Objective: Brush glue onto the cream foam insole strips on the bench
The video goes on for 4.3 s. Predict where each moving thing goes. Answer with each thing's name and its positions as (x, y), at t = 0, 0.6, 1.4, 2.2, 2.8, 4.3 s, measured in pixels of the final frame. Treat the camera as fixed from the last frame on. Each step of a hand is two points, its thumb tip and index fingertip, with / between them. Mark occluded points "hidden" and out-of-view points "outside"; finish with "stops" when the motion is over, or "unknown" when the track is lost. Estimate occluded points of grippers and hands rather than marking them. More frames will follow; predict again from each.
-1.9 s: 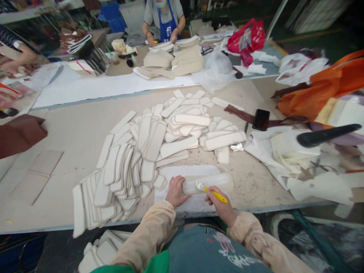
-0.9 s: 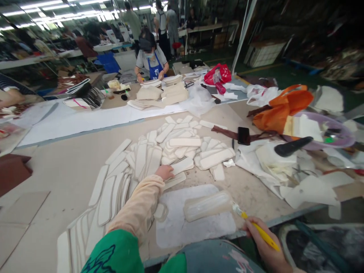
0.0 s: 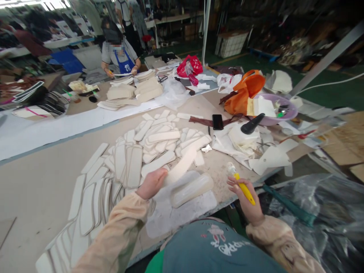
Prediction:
yellow-handled glue brush: (242, 185) (229, 192) (211, 177) (192, 196) (214, 180) (249, 159)
cream foam insole strip: (180, 167) (205, 208) (190, 187) (191, 183) (196, 181) hidden
left hand: (166, 174)/(168, 176) (186, 220)/(185, 218) (174, 199)/(169, 198) (174, 198)/(170, 197) (175, 197)/(171, 197) (227, 156)/(218, 146)
right hand: (236, 187)/(237, 183) (224, 195)/(226, 192) (207, 179)/(208, 178) (194, 202)/(190, 199) (214, 186)/(211, 181) (236, 163)/(240, 156)

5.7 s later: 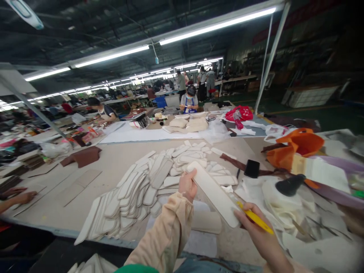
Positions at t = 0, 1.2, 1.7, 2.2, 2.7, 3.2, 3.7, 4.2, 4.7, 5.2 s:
yellow-handled glue brush: (252, 215) (240, 201) (220, 191) (231, 168) (231, 183) (201, 218) (188, 215) (223, 221) (187, 220) (220, 224)
cream foam insole strip: (215, 194) (203, 199) (194, 194) (213, 178) (217, 186) stops
left hand: (196, 169)/(193, 167) (179, 184)/(180, 186) (176, 180)/(179, 183) (201, 176)/(200, 178) (189, 191)/(188, 185) (180, 227)/(179, 208) stops
right hand: (237, 213)/(243, 212) (228, 200)/(235, 199) (212, 191)/(217, 190) (225, 170)/(228, 169) (224, 184)/(227, 182) (198, 218)/(197, 222) (186, 214)/(185, 219) (218, 218)/(218, 223) (186, 218)/(185, 223) (216, 222)/(216, 225)

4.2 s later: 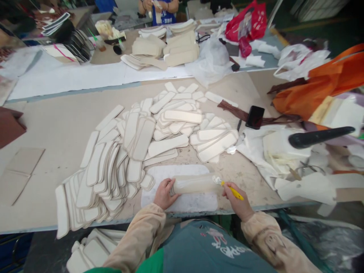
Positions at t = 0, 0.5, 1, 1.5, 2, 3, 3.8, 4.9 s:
yellow-handled glue brush: (229, 189) (189, 196) (227, 193) (193, 198) (215, 189) (208, 196) (193, 190) (276, 201)
right hand: (225, 188)/(223, 190) (187, 196)/(187, 200) (222, 193)/(221, 193) (192, 199)/(192, 200) (211, 188)/(210, 191) (206, 195)/(205, 194) (188, 190)/(187, 193) (268, 199)/(265, 193)

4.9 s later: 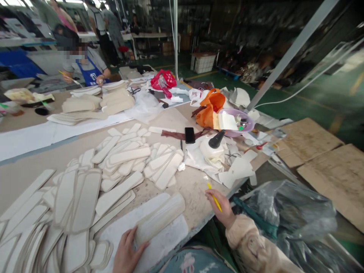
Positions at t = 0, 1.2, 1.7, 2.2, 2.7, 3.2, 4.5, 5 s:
yellow-handled glue brush: (214, 196) hidden (240, 219) (209, 228) (192, 222) (191, 213) (182, 197) (182, 198)
cream foam insole strip: hidden hidden (129, 185) (127, 187) (155, 247) (162, 240) (159, 215) (159, 215)
left hand: (143, 241)/(137, 227) (138, 188)/(132, 184) (119, 196)/(120, 199) (115, 196)/(115, 199) (132, 258)/(135, 262) (136, 265)/(139, 260) (138, 230)/(134, 227) (138, 230)/(135, 228)

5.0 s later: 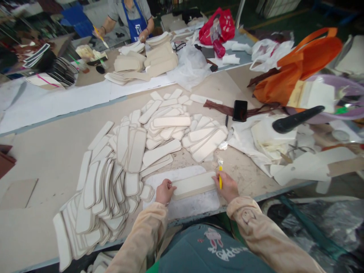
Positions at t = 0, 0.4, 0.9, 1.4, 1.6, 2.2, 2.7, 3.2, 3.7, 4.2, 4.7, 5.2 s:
yellow-handled glue brush: (220, 176) (201, 187) (225, 180) (223, 177) (224, 177) (218, 201) (214, 200) (205, 195) (211, 195) (204, 185) (216, 167) (242, 194)
cream foam insole strip: (194, 183) (193, 184) (194, 183) (195, 182) (196, 182) (197, 191) (195, 191) (180, 176) (178, 170) (180, 166) (170, 131) (172, 122)
left hand: (174, 187)/(172, 185) (173, 187)/(173, 183) (173, 187)/(172, 184) (174, 189)/(173, 187) (175, 190)/(174, 188) (180, 199)/(181, 179) (175, 201)/(183, 183) (138, 169)/(142, 162) (138, 157)/(138, 155) (164, 167)/(167, 162) (163, 123)/(162, 122) (166, 139)/(164, 138)
right hand: (216, 178)/(217, 177) (201, 194)/(198, 192) (221, 185)/(220, 182) (217, 181)/(218, 177) (218, 182)/(219, 178) (197, 206)/(210, 198) (189, 205)/(204, 194) (189, 204)/(201, 195) (196, 201)/(207, 193) (192, 191)/(201, 186) (206, 171)/(212, 167) (234, 196)/(235, 190)

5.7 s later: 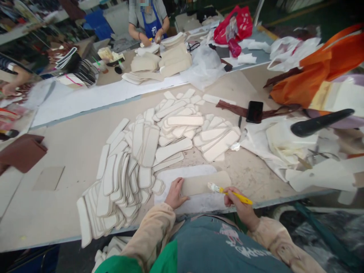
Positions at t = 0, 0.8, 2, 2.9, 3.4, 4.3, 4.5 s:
yellow-handled glue brush: (230, 193) (227, 186) (210, 192) (203, 195) (238, 188) (203, 196) (200, 194)
right hand: (229, 192)/(224, 193) (223, 184)/(221, 186) (207, 192)/(206, 192) (201, 197)/(201, 197) (233, 187)/(231, 186) (202, 196)/(200, 195) (196, 194)/(194, 195)

